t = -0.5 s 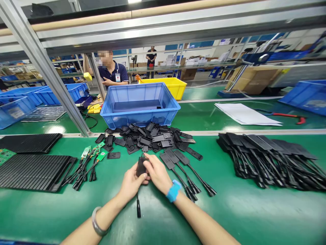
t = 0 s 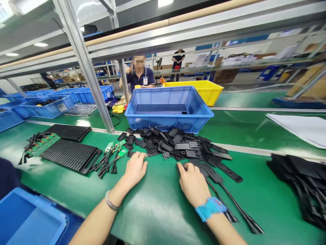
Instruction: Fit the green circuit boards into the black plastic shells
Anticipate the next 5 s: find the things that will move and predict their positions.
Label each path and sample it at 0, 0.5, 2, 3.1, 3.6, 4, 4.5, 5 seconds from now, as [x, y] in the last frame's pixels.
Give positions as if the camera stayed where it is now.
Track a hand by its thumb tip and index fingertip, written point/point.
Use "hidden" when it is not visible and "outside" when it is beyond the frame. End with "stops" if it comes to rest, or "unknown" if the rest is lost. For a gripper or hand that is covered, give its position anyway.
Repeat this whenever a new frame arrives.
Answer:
green circuit board with cables: [122, 153] [127, 153] [156, 166] [154, 169] [153, 168] [150, 164] [146, 160] [160, 172]
black plastic shell cover: [131, 154] [131, 154] [131, 154] [131, 154] [131, 154] [143, 161] [161, 171] [163, 172]
left hand: [144, 162]/[145, 156] [133, 154]/[133, 152] [160, 170]/[156, 160] [155, 165]/[153, 163] [153, 162]/[151, 161] unknown
right hand: [183, 175]/[176, 164] [157, 175]/[151, 172] [167, 176]/[159, 166] [159, 176]/[163, 188] [157, 177]/[161, 186] [163, 175]/[160, 178] [165, 174]/[160, 169] [168, 170]/[167, 165]

